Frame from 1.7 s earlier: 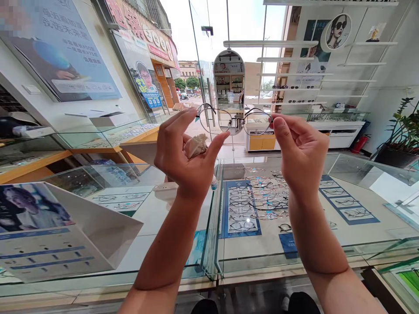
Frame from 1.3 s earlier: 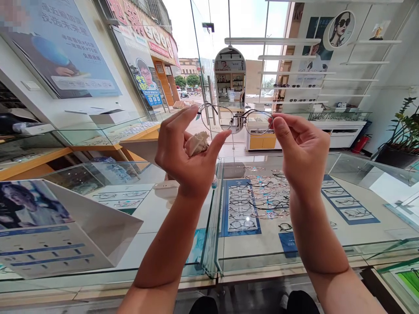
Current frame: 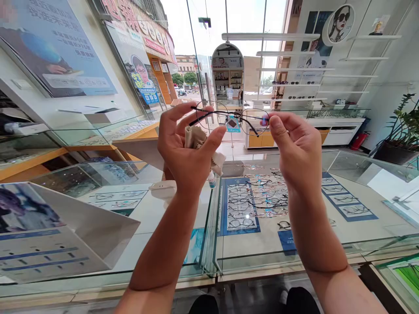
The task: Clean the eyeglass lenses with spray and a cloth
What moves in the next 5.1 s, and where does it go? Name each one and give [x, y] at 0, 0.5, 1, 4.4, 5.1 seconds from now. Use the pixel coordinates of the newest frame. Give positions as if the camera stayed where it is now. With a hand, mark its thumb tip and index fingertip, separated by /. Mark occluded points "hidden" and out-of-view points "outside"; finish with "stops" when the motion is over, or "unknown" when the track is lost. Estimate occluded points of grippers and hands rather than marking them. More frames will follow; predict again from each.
rose-gold wire eyeglasses: hidden hidden hidden [255, 169] [226, 154]
beige cleaning cloth: [198, 141] [198, 142] [211, 172] hidden [217, 194]
left hand: [228, 127]/[197, 108] [221, 127]/[193, 110] [224, 120]/[228, 132] unknown
right hand: [269, 117]/[259, 118] [266, 119]/[255, 125] [240, 136]/[235, 129] [252, 167]/[254, 172] [239, 159]/[230, 159]

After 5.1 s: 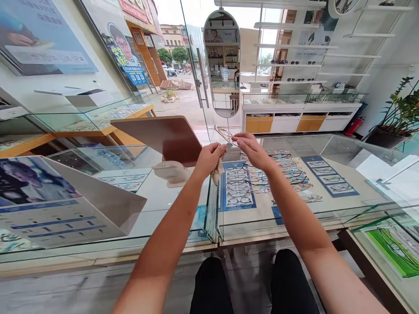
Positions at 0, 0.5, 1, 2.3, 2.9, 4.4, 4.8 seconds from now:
rose-gold wire eyeglasses: [225, 135] [221, 149] [231, 151] [233, 154] [232, 153] [250, 145] [246, 149]
left hand: [230, 144]/[225, 155] [227, 149]/[224, 152] [229, 156]/[228, 158] [233, 155]/[228, 163] [226, 151]/[218, 154] [221, 146]/[218, 147] [214, 142]/[218, 147]
right hand: [237, 139]/[228, 141] [230, 156]/[223, 151] [233, 149]/[234, 153] [235, 151]/[237, 153] [243, 142]/[246, 144] [252, 137]/[257, 140] [250, 141]/[252, 143]

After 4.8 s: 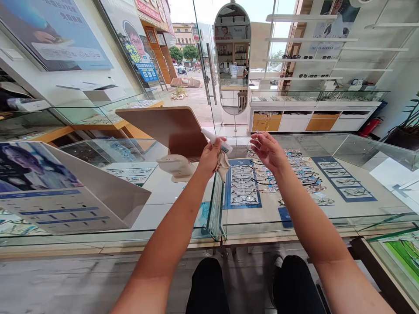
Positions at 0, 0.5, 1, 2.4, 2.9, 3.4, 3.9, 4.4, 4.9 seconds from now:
rose-gold wire eyeglasses: [254, 145] [250, 148] [240, 151] [245, 145] [244, 145] [245, 144] [248, 143] [249, 145] [249, 146]
beige cleaning cloth: [223, 167] [217, 168] [220, 176] [223, 176] [219, 167] [220, 169] [217, 164] [223, 155] [229, 158]
small white spray bottle: [216, 141] [216, 144] [215, 149] [226, 162] [219, 153] [226, 155] stops
left hand: [220, 135]/[224, 141] [223, 139]/[221, 147] [203, 129]/[217, 158] [234, 146]/[228, 165] [224, 146]/[221, 152] [233, 155]/[227, 154] [221, 143]/[217, 147] [220, 148]/[215, 138] [220, 155]/[219, 142]
right hand: [259, 135]/[261, 138] [252, 140]/[254, 142] [239, 149]/[241, 153] [246, 143]/[246, 146] [246, 143]/[247, 146] [246, 143]/[246, 146] [250, 141]/[250, 143] stops

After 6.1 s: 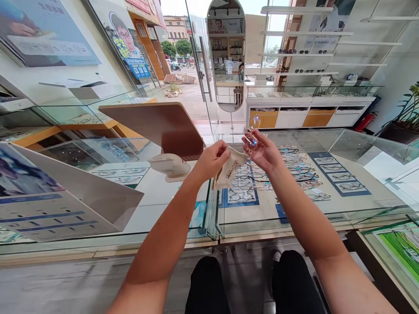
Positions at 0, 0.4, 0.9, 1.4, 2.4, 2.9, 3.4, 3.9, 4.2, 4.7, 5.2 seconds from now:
rose-gold wire eyeglasses: [253, 135] [256, 134] [254, 135] [253, 135] [247, 143] [242, 144] [242, 141] [238, 143] stops
beige cleaning cloth: [229, 168] [217, 168] [226, 192] [232, 194] [225, 164] [235, 169] [235, 166] [232, 164] stops
left hand: [232, 153]/[227, 156] [221, 148]/[214, 154] [240, 173]/[235, 175] [236, 196]/[234, 192] [224, 149]/[216, 150] [239, 150]/[233, 156] [242, 150]/[242, 153] [240, 154]/[236, 152] [241, 151]/[239, 146] [239, 148]/[241, 154] [243, 154]/[239, 150]
right hand: [252, 129]/[254, 133] [255, 127]/[257, 131] [253, 128]/[255, 133] [251, 129]/[252, 133] [247, 134]/[246, 136] [238, 139]/[241, 142] [242, 137]/[243, 140] [238, 140]/[239, 145] stops

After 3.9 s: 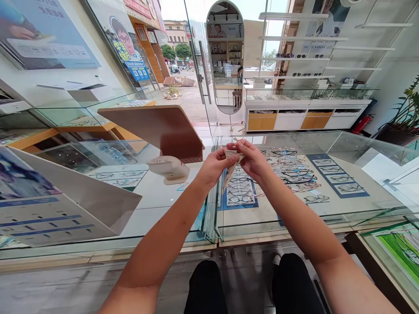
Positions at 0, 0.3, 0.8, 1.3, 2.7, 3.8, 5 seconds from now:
rose-gold wire eyeglasses: [237, 145] [237, 144] [237, 144] [237, 145] [231, 140] [224, 147] [226, 147]
beige cleaning cloth: [231, 166] [231, 167] [234, 166] [233, 165] [224, 159] stops
left hand: [239, 156]/[235, 154] [240, 153]/[238, 148] [237, 150]/[240, 156] [241, 156]/[237, 152] [217, 137]/[224, 143] [233, 149]/[226, 144] [232, 150]/[228, 147]
right hand: [237, 142]/[238, 147] [235, 142]/[237, 147] [237, 142]/[239, 146] [237, 141]/[239, 147] [234, 147]/[237, 151] [223, 157]/[227, 161] [227, 154]/[229, 157]

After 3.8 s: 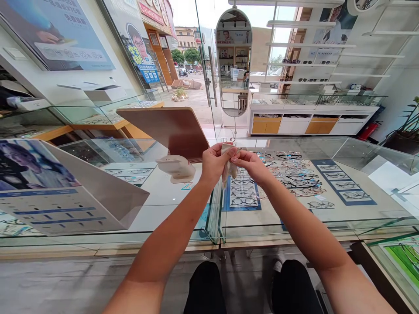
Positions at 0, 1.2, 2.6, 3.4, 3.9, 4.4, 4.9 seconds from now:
rose-gold wire eyeglasses: [231, 148] [234, 148] [234, 150] [238, 150] [240, 146] [226, 82] [235, 76]
beige cleaning cloth: [228, 162] [231, 161] [226, 155] [222, 152] [212, 152] [179, 93] [186, 97]
left hand: [241, 150]/[233, 145] [240, 151]/[235, 148] [214, 131]/[220, 142] [242, 155]/[233, 138] [235, 149]/[219, 135] [214, 88]/[182, 54] [223, 89]/[196, 65]
right hand: [230, 158]/[233, 162] [234, 155]/[236, 159] [236, 152]/[237, 155] [244, 154]/[246, 158] [258, 143]/[258, 138] [248, 91]/[256, 59] [257, 93]/[268, 56]

